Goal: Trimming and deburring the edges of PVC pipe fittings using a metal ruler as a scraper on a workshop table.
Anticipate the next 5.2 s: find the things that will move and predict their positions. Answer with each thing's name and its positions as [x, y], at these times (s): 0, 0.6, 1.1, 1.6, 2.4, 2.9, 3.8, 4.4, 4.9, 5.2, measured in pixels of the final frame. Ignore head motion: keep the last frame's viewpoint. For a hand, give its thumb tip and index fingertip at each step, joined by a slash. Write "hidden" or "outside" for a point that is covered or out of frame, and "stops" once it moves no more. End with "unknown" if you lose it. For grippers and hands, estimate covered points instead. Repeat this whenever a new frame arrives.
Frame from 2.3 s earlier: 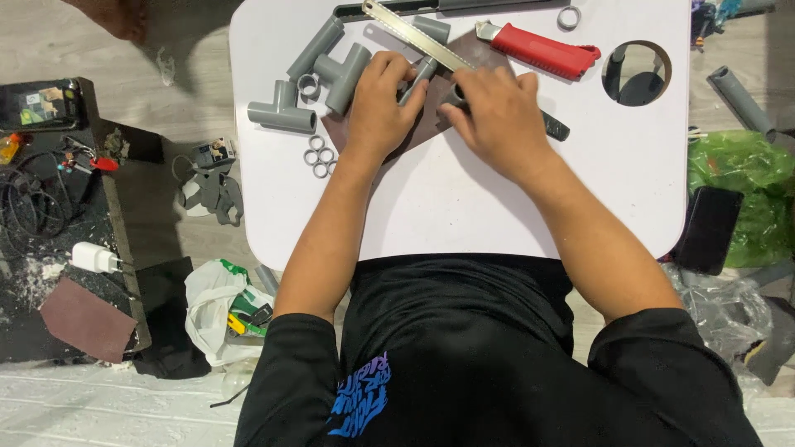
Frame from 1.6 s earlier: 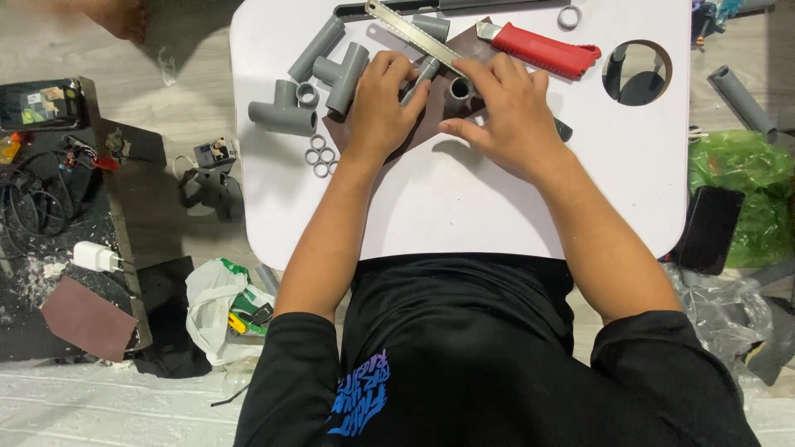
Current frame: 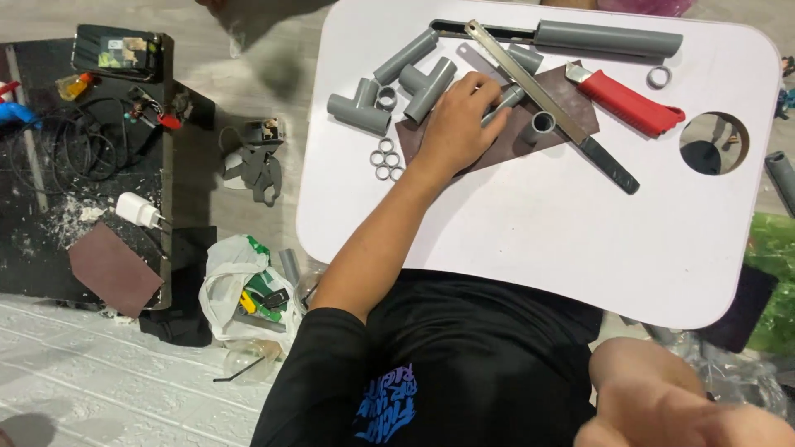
metal ruler-like blade with black handle: [550, 107] [550, 107] [550, 107] [550, 107] [550, 107] [550, 107] [577, 102] [574, 98] [541, 97] [539, 104]

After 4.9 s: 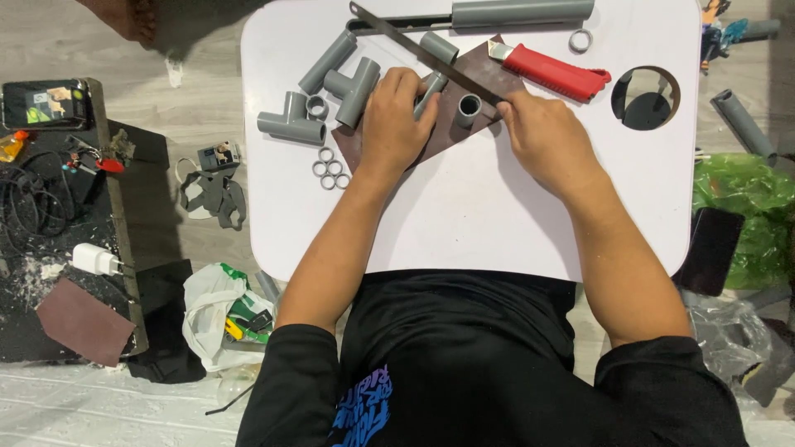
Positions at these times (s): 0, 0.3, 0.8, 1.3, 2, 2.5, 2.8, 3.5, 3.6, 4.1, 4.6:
right hand: [504, 107]/[512, 119] [502, 108]/[504, 118] [493, 113]/[509, 126] [498, 113]/[507, 126] [494, 110]/[505, 124] [493, 109]/[504, 124] [495, 109]/[505, 123] [491, 112]/[497, 122] stops

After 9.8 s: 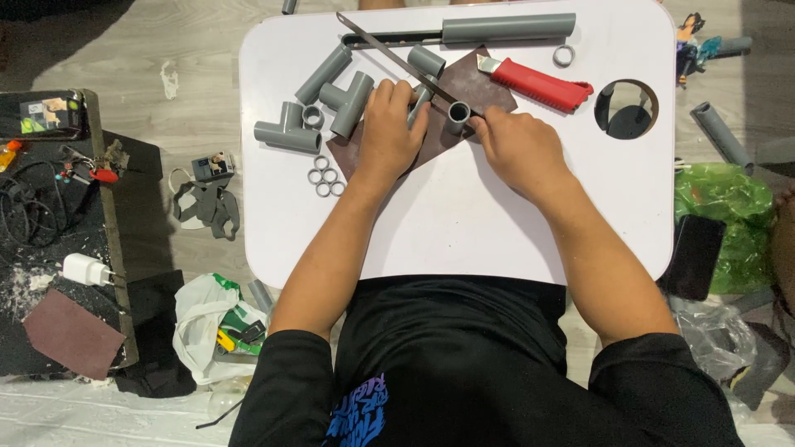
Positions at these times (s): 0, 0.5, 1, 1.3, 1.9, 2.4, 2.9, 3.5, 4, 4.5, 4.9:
metal ruler-like blade with black handle: [440, 92] [440, 90] [439, 92] [439, 91] [439, 91] [439, 92] [439, 92] [440, 94] [436, 90] [441, 94] [468, 93]
right hand: [476, 120]/[497, 136] [476, 120]/[498, 136] [477, 117]/[497, 137] [475, 122]/[497, 134] [476, 121]/[499, 133] [477, 123]/[500, 132] [476, 122]/[500, 133] [478, 126]/[500, 137] [476, 124]/[497, 135] [482, 125]/[503, 137] [502, 121]/[527, 132]

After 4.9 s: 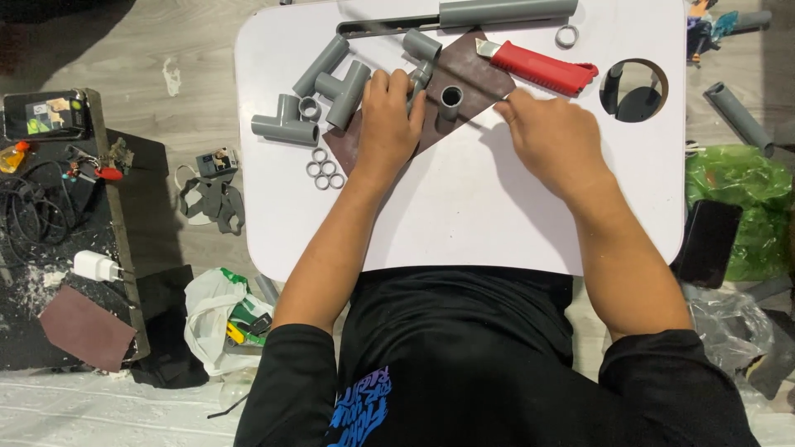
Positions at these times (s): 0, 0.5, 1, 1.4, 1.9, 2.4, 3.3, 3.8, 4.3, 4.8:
metal ruler-like blade with black handle: [467, 79] [500, 56] [475, 61] stops
right hand: [502, 107]/[528, 118] [519, 76]/[538, 86] [465, 119]/[482, 71] [456, 122]/[457, 96] [449, 125]/[454, 96] [446, 120]/[446, 94] [454, 129]/[451, 86] [452, 128]/[459, 85] [441, 132]/[451, 104] [452, 117]/[461, 86]

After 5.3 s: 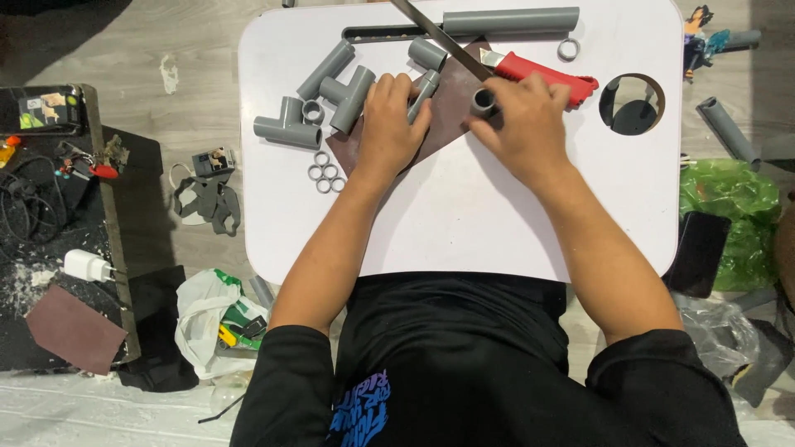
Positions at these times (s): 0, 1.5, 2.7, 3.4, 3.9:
short gray PVC coupling: [482, 103] [471, 108] [456, 114] [462, 125] [458, 115]
right hand: [462, 124]/[480, 95] [459, 127]/[464, 94] [449, 132]/[452, 94] [452, 141]/[458, 110] [449, 132]/[454, 103]

